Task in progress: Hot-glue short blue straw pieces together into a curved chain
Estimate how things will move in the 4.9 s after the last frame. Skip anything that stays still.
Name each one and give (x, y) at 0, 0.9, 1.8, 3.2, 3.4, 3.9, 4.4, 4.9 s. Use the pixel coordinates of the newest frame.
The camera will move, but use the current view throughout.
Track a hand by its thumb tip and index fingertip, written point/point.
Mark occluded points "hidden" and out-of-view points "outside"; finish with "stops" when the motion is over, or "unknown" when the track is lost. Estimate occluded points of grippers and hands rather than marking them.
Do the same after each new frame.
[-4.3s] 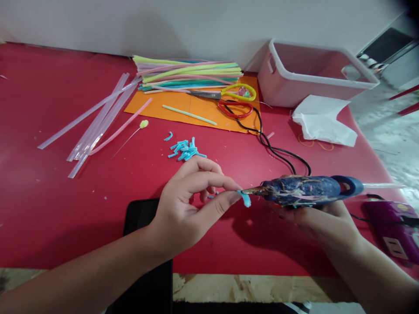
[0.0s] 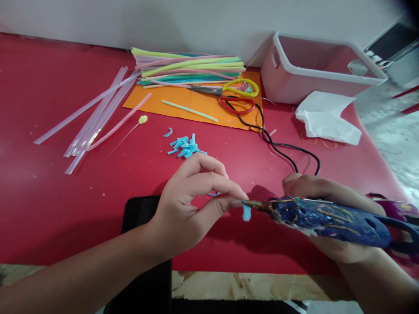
blue hot glue gun: (327, 220) (330, 226) (333, 220) (321, 217) (318, 214) (320, 215) (317, 213) (316, 213)
curved blue straw piece: (247, 211) (246, 206) (246, 209) (243, 188) (244, 188) (245, 186) (243, 183) (237, 181)
left hand: (240, 194)/(244, 204) (239, 193)/(243, 201) (242, 197)/(245, 204) (243, 195)/(233, 201) (241, 196)/(232, 204) (240, 193)/(228, 199) (241, 191)/(236, 193) (235, 189)/(223, 197)
right hand: (297, 221)/(295, 209) (306, 230)/(293, 213) (301, 226)/(295, 211) (285, 216)/(286, 208) (284, 216)/(284, 208) (285, 212)/(284, 205) (282, 213)/(280, 201) (282, 215)/(281, 202)

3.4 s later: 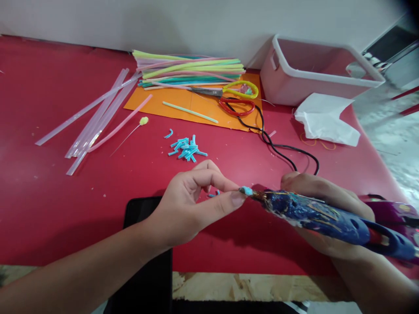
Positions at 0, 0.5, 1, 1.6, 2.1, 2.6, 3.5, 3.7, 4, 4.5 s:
blue hot glue gun: (319, 216) (321, 217) (318, 215) (317, 215) (313, 215) (309, 212) (312, 217) (304, 212) (302, 207) (301, 207)
curved blue straw piece: (246, 190) (246, 188) (244, 185) (238, 183) (239, 183) (240, 183) (234, 179) stops
left hand: (243, 198)/(234, 206) (241, 195)/(230, 202) (243, 193)/(238, 195) (237, 191)/(225, 200) (233, 190)/(227, 198) (235, 191)/(229, 201) (231, 187)/(219, 199) (229, 187)/(216, 201) (232, 188)/(216, 200) (228, 187)/(214, 199)
right hand: (286, 217)/(285, 210) (286, 214)/(285, 207) (283, 215)/(281, 203) (284, 217)/(282, 204) (281, 215)/(277, 205) (278, 212)/(276, 203) (280, 216)/(275, 208) (275, 211)/(274, 204) (271, 210)/(274, 202) (272, 208)/(274, 202)

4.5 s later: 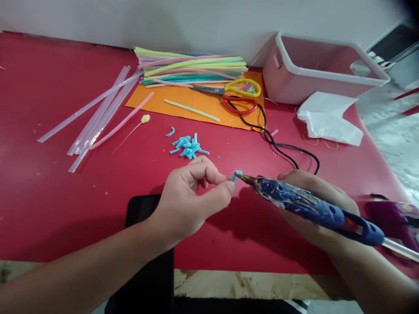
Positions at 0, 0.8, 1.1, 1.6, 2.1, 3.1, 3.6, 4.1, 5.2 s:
blue hot glue gun: (304, 205) (302, 205) (306, 205) (303, 204) (329, 208) (298, 183) (303, 180) (304, 176) (307, 177)
curved blue straw piece: (236, 174) (239, 173) (236, 173) (238, 174) (239, 177) (266, 224) (265, 218) (264, 213) (265, 221)
left hand: (232, 184)/(217, 196) (230, 184)/(218, 197) (229, 182)/(217, 196) (230, 183)/(219, 197) (230, 184)/(224, 195) (252, 223)/(255, 239) (253, 215)/(251, 228) (249, 208)/(247, 217) (253, 219)/(244, 234)
right hand: (275, 206)/(277, 200) (273, 206)/(274, 201) (276, 207)/(276, 200) (275, 204)/(277, 198) (279, 206)/(282, 198) (273, 224)/(260, 205) (270, 229)/(265, 221) (277, 216)/(264, 189) (271, 226)/(269, 195)

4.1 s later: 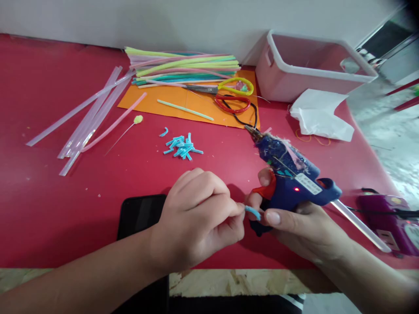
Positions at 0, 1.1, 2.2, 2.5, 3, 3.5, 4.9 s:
blue hot glue gun: (289, 173) (293, 174) (299, 165) (264, 168) (267, 165) stops
curved blue straw piece: (253, 211) (254, 219) (256, 205) (253, 199) (261, 216) (264, 237) (261, 226)
left hand: (239, 206)/(237, 216) (243, 217)/(235, 232) (249, 204)/(245, 213) (243, 199)/(246, 206) (242, 213)/(255, 219) (250, 225)/(263, 243) (253, 224)/(255, 232)
right hand: (264, 214)/(254, 187) (260, 224)/(260, 193) (263, 190)/(265, 175) (286, 175)/(268, 158) (260, 226)/(250, 211) (276, 243)/(271, 238) (266, 216)/(260, 227)

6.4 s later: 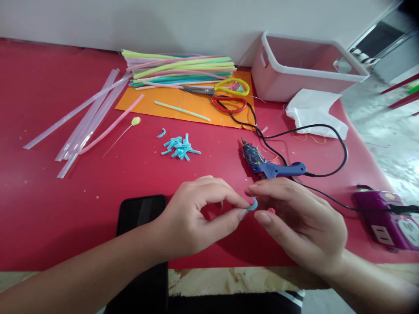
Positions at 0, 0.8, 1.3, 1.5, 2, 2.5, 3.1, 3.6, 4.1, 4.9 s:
blue hot glue gun: (262, 164) (262, 164) (262, 164) (262, 164) (262, 164) (262, 164) (262, 164) (264, 167) (272, 176) (273, 173)
curved blue straw piece: (253, 206) (251, 218) (249, 218) (249, 219) (252, 216) (245, 196) (219, 174) (201, 185) stops
left hand: (243, 211)/(248, 215) (243, 213)/(245, 225) (240, 214)/(242, 225) (238, 212)/(241, 223) (241, 210)/(245, 221) (237, 197)/(237, 202) (211, 175)/(214, 179) (185, 176)/(199, 175) (179, 151)/(178, 150) (178, 142)/(179, 142)
right hand: (251, 210)/(248, 194) (251, 206)/(252, 219) (246, 210)/(252, 222) (249, 209)/(253, 224) (256, 200)/(254, 217) (269, 191)/(282, 224) (293, 168)/(277, 161) (284, 175)/(265, 162) (286, 181)/(269, 168) (285, 181)/(270, 166)

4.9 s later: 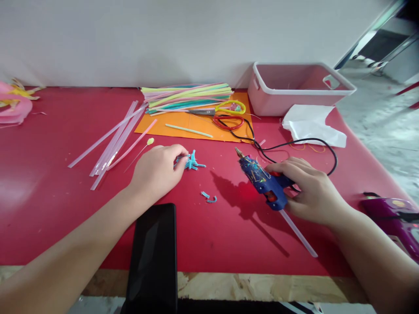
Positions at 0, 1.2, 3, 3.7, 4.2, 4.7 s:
blue hot glue gun: (264, 181) hidden (304, 194) (279, 197) (278, 198) (277, 205)
short blue straw piece: hidden (246, 200) (230, 175) (234, 176) (234, 176) (231, 179)
left hand: (185, 158)/(186, 157) (247, 208)/(238, 198) (230, 184)/(227, 187) (231, 186)/(228, 187) (231, 187)/(229, 188) (227, 188)/(223, 195)

